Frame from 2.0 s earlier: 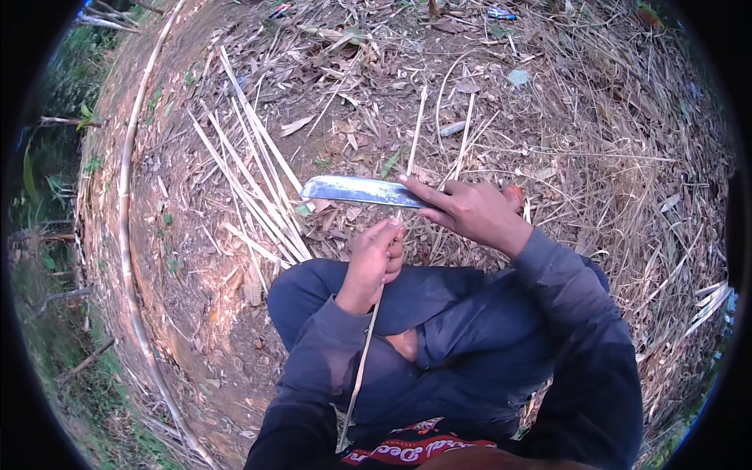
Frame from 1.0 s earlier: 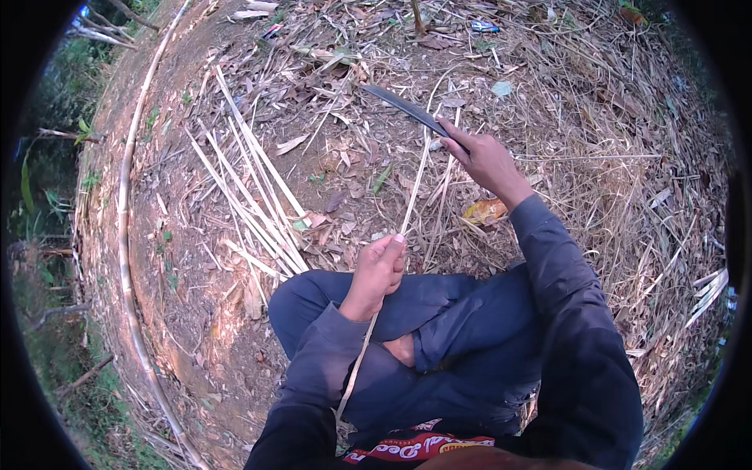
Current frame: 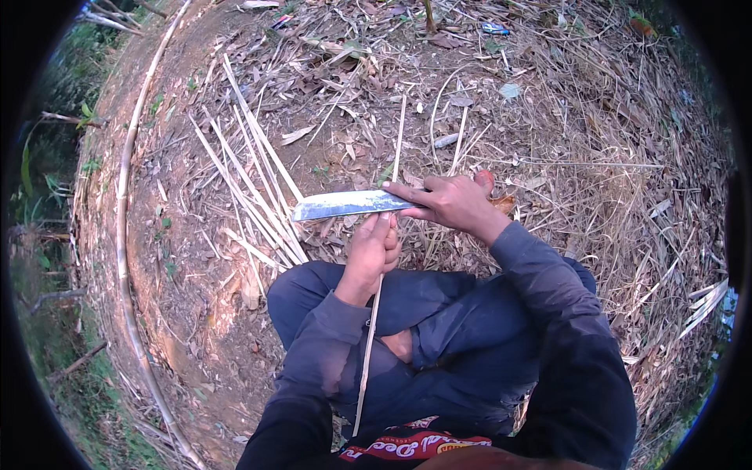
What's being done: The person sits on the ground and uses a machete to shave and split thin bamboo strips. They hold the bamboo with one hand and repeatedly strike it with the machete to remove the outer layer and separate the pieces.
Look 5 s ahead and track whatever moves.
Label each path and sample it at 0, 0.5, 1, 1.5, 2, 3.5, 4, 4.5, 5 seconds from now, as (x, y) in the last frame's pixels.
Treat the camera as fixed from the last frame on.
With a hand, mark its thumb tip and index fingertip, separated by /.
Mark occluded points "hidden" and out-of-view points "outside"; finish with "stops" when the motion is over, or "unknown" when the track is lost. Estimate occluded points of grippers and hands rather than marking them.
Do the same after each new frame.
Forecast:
machete with reddish handle: (378, 201) (380, 211) (381, 224) (479, 101) (389, 198) (473, 171) stops
long thin bamboo strip: (385, 247) (387, 259) (389, 257) (398, 256) (391, 255) (360, 264) (351, 256) (354, 251) (354, 262)
dark smartphone: hidden hidden hidden hidden hidden (615, 399) (588, 392) (610, 412) (540, 423)
thin bamboo shaving: hidden hidden hidden hidden hidden hidden hidden (563, 367) (444, 457)
left hand: (388, 216)/(396, 228) (388, 229)/(394, 242) (390, 230)/(396, 243) (395, 241)/(399, 260) (391, 233)/(396, 249) (371, 210)/(374, 223) (368, 203)/(370, 215) (376, 200)/(380, 212) (376, 201)/(380, 213)
right hand: (408, 216)/(391, 183) (412, 235)/(390, 201) (412, 237)/(388, 202) (483, 118)/(483, 102) (417, 216)/(399, 182) (612, 307)/(606, 315) (598, 386)/(590, 406) (609, 402)/(610, 424) (518, 437)/(543, 416)

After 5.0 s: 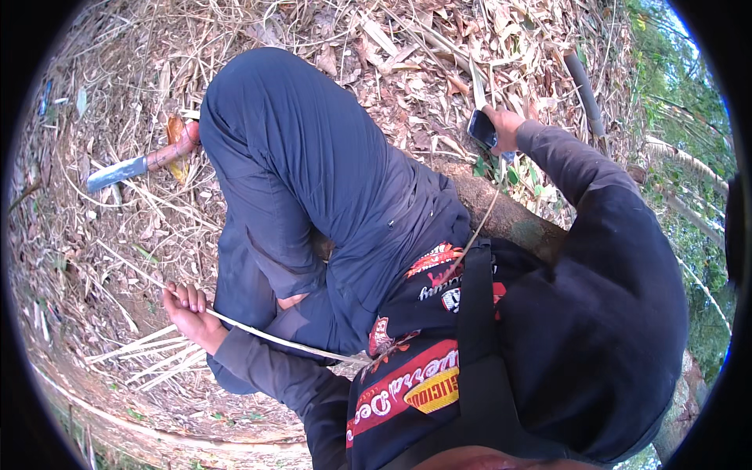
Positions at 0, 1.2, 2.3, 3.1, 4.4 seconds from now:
machete with reddish handle: (141, 166) (141, 166) (133, 139) (90, 216) (236, 397)
long thin bamboo strip: (214, 314) (214, 307) (189, 286) (187, 256) outside
dark smartphone: (485, 132) (483, 148) hidden hidden hidden
thin bamboo shaving: (472, 239) outside hidden hidden hidden
left hand: (162, 289)/(171, 288) (164, 294)/(171, 291) (153, 283)/(153, 272) (147, 261)/(150, 256) outside
right hand: (495, 150)/(486, 110) outside (163, 129)/(133, 126) (112, 212)/(108, 197) (279, 389)/(258, 382)

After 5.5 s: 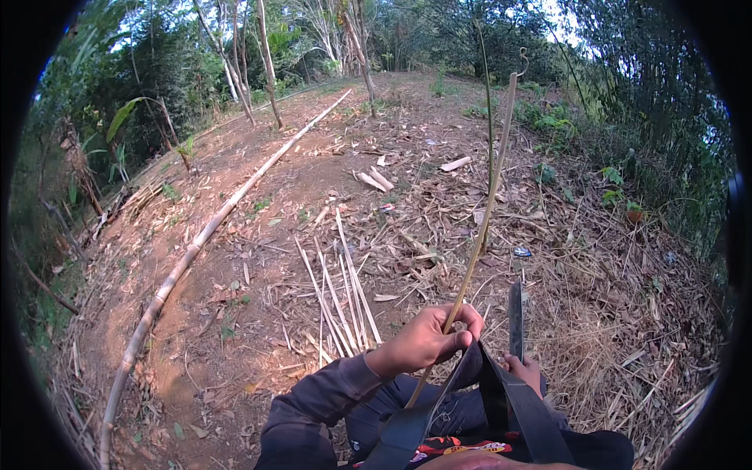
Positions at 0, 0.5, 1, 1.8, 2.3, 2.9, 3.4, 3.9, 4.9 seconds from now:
machete with reddish handle: (516, 341) (497, 357) (493, 393) (499, 394) (493, 389) (501, 387) (501, 384) (520, 363) (386, 437)
long thin bamboo strip: (470, 270) (477, 355) (519, 406) (398, 381) (385, 385) (367, 389) (343, 445) (397, 444) (412, 395)
left hand: (473, 348)/(469, 349) (453, 422)/(448, 419) outside/(473, 465) (426, 299)/(443, 321) unknown
right hand: (504, 356)/(502, 357) (488, 373)/(485, 374) (485, 406)/(480, 407) (496, 400)/(488, 396) (489, 396)/(482, 390) (504, 374)/(493, 375) (484, 389)/(487, 381) (514, 374)/(509, 367) (404, 442)/(392, 428)

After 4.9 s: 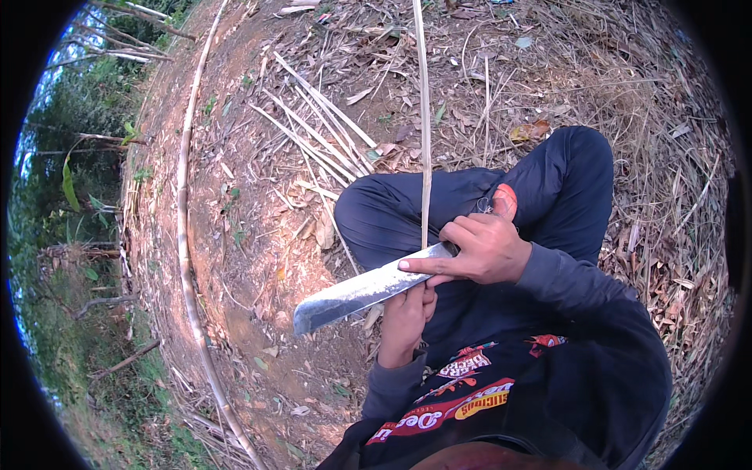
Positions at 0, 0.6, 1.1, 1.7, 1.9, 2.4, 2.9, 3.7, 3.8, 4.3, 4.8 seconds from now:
machete with reddish handle: (405, 274) (432, 177) (431, 244) (456, 215) (441, 195) (423, 226) (442, 219) (426, 255) (436, 250) (547, 35) (424, 214)
long thin bamboo strip: (425, 194) (451, 207) (453, 194) (478, 183) (465, 177) (457, 183) (457, 186) (429, 163) (440, 168) (450, 195) (445, 171)
left hand: (416, 270)/(430, 284) (442, 266)/(453, 288) (442, 268)/(453, 288) (452, 279)/(461, 301) (448, 267)/(457, 289) (444, 261)/(454, 285) (440, 277)/(448, 300) (422, 271)/(432, 302) (426, 273)/(436, 304) (422, 297)/(426, 326) (437, 234)/(450, 247)
right hand: (437, 272)/(407, 257) (470, 225)/(451, 191) (474, 244)/(449, 219) (499, 215)/(477, 194) (488, 222)/(470, 190) (468, 236)/(445, 218) (485, 205)/(458, 195) (467, 248)/(438, 243) (476, 240)/(448, 234) (558, 92)/(553, 57) (470, 236)/(456, 192)

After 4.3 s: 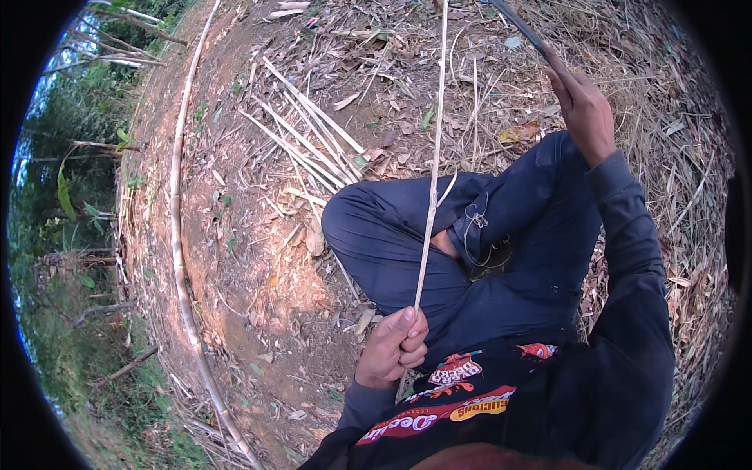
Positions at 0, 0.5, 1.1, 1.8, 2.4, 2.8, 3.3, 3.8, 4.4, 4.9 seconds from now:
machete with reddish handle: (531, 38) (405, 227) (414, 236) (428, 239) (434, 154) (459, 117) (466, 99) (449, 58) (465, 79) (417, 115)
long thin bamboo strip: (432, 206) (427, 182) (449, 190) (450, 197) (446, 188) (458, 192) (448, 179) (436, 177) (426, 207) (411, 196)
left hand: (406, 308)/(411, 336) (420, 245)/(433, 258) (437, 271)/(450, 282) (440, 276)/(450, 290) (436, 285)/(445, 300) (439, 298)/(447, 313) (428, 312)/(434, 324) (412, 327)/(420, 338) (399, 349)/(408, 357) (403, 340)/(413, 346)
right hand: (542, 96)/(537, 61) (452, 247)/(437, 205) (457, 232)/(435, 196) (468, 226)/(443, 201) (478, 185)/(454, 155) (491, 154)/(495, 93) (488, 125)/(496, 75) (467, 90)/(480, 40) (487, 92)/(481, 59) (454, 143)/(443, 111)

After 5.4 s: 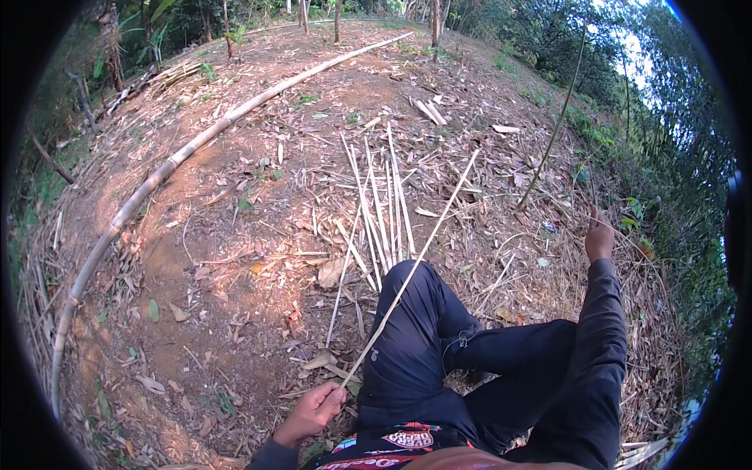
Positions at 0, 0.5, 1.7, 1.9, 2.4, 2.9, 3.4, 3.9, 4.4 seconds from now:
machete with reddish handle: (595, 206) (573, 160) (578, 236) (529, 276) (558, 178) (555, 210) (547, 227) (529, 263) (579, 217)
long thin bamboo strip: (414, 270) (492, 289) (535, 281) (525, 289) (540, 215) (535, 239) (522, 226) (539, 258) (547, 273)
left hand: (342, 391)/(346, 401) (460, 322)/(471, 326) (512, 324)/(510, 335) (509, 315)/(510, 323) (532, 239)/(539, 238) (537, 230)/(540, 233) (530, 221)/(527, 228) (531, 275)/(529, 287) (529, 298)/(529, 309)
right hand: (591, 208)/(592, 211) (574, 200)/(580, 179) (576, 263)/(583, 244) (536, 299)/(546, 267) (563, 207)/(572, 186) (551, 236)/(551, 221) (545, 257)/(560, 230) (535, 285)/(540, 251) (575, 251)/(582, 233)

